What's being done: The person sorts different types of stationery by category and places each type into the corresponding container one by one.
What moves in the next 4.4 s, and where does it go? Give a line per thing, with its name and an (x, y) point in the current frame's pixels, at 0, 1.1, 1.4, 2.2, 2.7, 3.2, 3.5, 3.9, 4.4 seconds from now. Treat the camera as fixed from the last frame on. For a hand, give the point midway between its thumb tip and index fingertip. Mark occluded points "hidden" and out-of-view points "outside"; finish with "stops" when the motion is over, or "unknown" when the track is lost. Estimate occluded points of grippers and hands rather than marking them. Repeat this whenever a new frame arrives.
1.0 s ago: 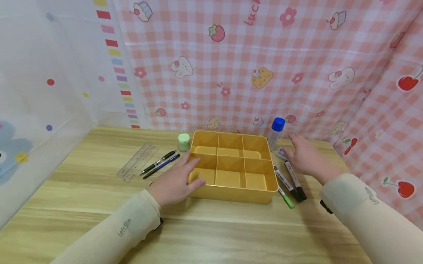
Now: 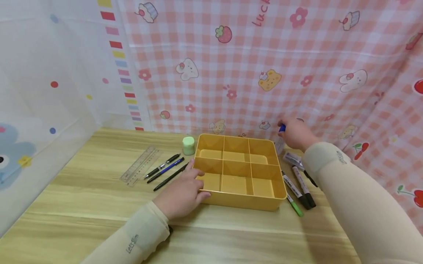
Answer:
clear glue bottle with blue cap: (280, 140) (263, 147) (259, 152) (260, 152) (264, 149) stops
right hand: (274, 128) (259, 138) (254, 144) (251, 141) (281, 139) (299, 165) (304, 163) stops

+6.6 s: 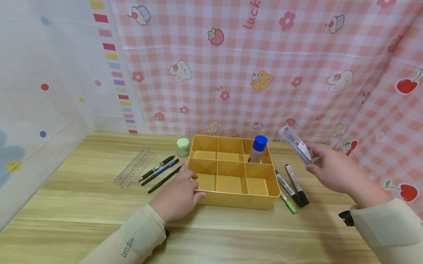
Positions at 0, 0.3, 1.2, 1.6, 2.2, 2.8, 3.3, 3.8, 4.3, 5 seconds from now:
clear plastic compass case: (297, 145) (295, 151) (279, 171) (275, 178) (270, 180) (268, 180) (266, 180) stops
right hand: (299, 154) (298, 160) (285, 178) (282, 183) (278, 183) (274, 182) (270, 180) (265, 181) stops

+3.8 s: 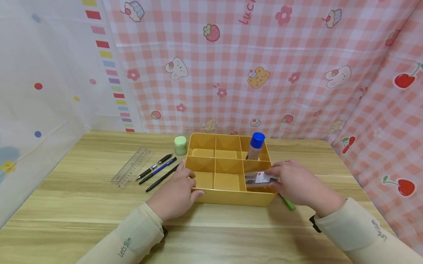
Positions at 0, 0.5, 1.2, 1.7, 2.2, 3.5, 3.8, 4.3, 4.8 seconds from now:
right hand: (263, 179) (261, 176) (261, 178) (262, 174) (266, 170) (268, 169) (268, 169) (275, 163) (285, 163)

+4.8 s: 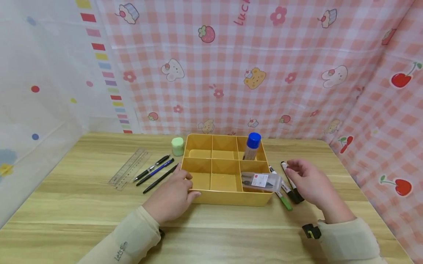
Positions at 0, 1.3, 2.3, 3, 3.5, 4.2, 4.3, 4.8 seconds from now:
white marker with black cap: (291, 180) (291, 180) (290, 178) (290, 181) (293, 173) (293, 157) (294, 155) (282, 149)
right hand: (282, 164) (283, 173) (291, 187) (297, 194) (297, 188) (296, 170) (296, 167) (286, 162)

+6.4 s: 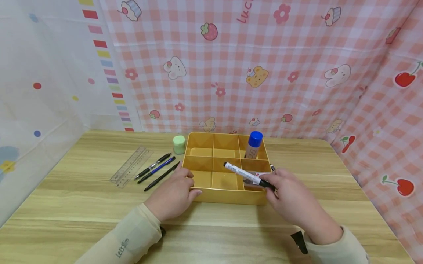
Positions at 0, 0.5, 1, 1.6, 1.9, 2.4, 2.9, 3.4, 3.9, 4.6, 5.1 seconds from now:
white marker with black cap: (249, 176) (248, 179) (246, 179) (244, 178) (244, 178) (242, 177) (238, 181) (234, 184) stops
right hand: (258, 181) (257, 182) (256, 183) (254, 183) (254, 183) (252, 182) (247, 181) (242, 183) (239, 186) (278, 163) (281, 181)

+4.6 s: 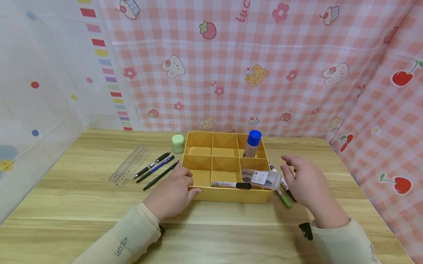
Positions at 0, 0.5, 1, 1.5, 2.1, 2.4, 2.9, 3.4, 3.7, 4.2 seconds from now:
right hand: (276, 162) (279, 180) (278, 187) (277, 188) (275, 191) stops

